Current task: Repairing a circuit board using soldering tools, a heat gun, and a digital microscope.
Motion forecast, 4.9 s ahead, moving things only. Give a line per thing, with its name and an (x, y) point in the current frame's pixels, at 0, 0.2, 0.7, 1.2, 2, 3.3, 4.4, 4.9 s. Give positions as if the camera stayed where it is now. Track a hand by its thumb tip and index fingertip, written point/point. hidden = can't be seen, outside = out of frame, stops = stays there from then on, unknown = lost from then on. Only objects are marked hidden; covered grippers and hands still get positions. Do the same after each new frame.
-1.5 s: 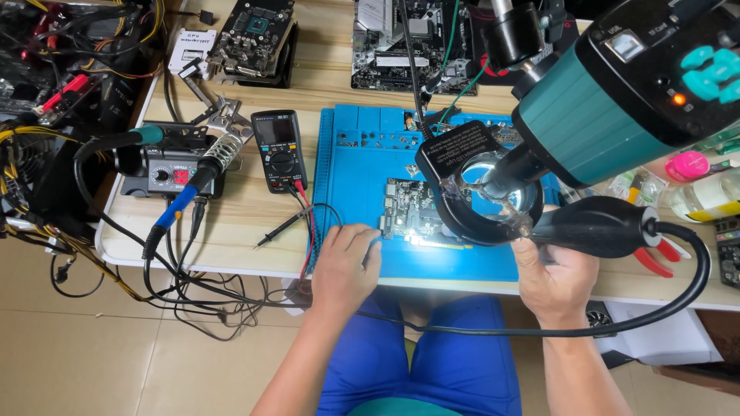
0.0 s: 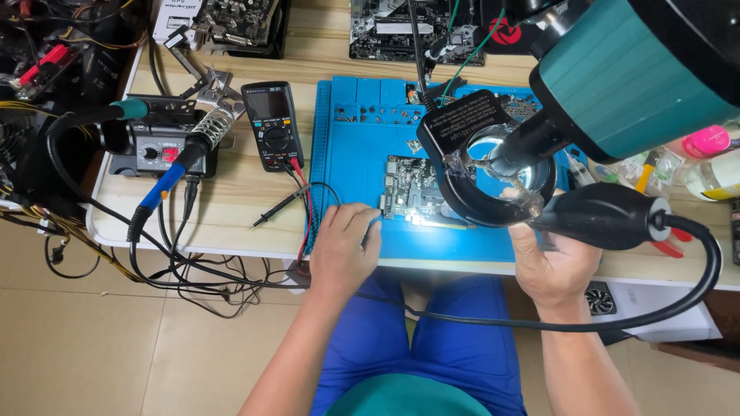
right hand: (515, 227)/(523, 213) (515, 227)/(522, 214) (513, 223)/(531, 216) (522, 218)/(531, 219) stops

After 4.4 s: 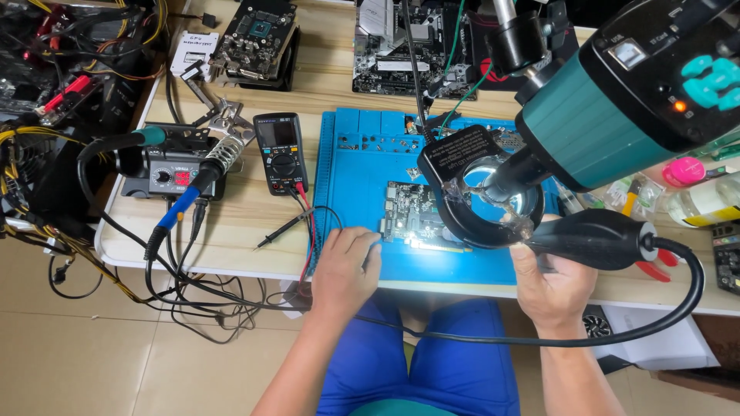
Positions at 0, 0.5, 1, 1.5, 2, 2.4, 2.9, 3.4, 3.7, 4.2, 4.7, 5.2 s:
right hand: (512, 237)/(520, 237) (513, 235)/(522, 237) (517, 242)/(523, 235) (506, 243)/(511, 223) (505, 243)/(508, 220) (507, 248)/(515, 235) (512, 243)/(522, 244) (509, 236)/(521, 246) (511, 234)/(520, 245) stops

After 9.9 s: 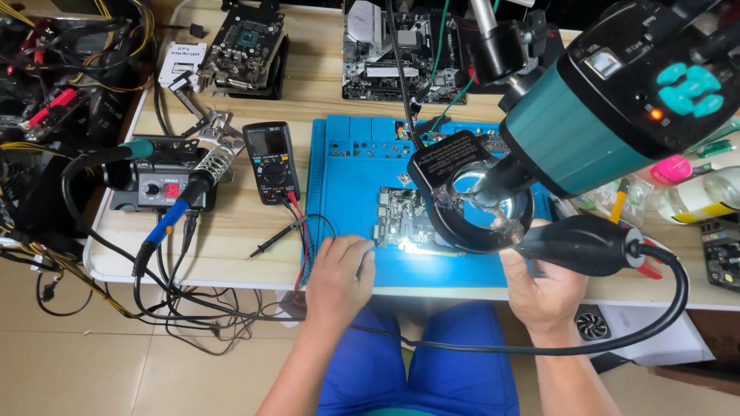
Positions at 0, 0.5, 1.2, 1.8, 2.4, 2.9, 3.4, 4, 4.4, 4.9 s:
black hot air gun: (556, 244) (555, 241) (562, 257) (396, 366) outside (225, 410) (263, 397) (373, 260) (383, 250) (386, 250)
blue-handled soldering iron: (185, 201) (185, 201) (185, 201) (185, 201) (185, 201) (175, 209) (505, 285) (513, 260) (506, 263) (503, 263)
left hand: (370, 251)/(371, 244) (370, 250)/(371, 243) (368, 249)/(370, 244) (354, 348)/(367, 329) outside unknown
right hand: (500, 246)/(510, 246) (501, 247)/(511, 243) (510, 258)/(517, 247) (386, 363)/(380, 335) (248, 278)/(240, 261) (167, 228)/(155, 212) (506, 292)/(503, 279) (506, 255)/(502, 248) (502, 258)/(496, 250) (500, 259)/(494, 251)

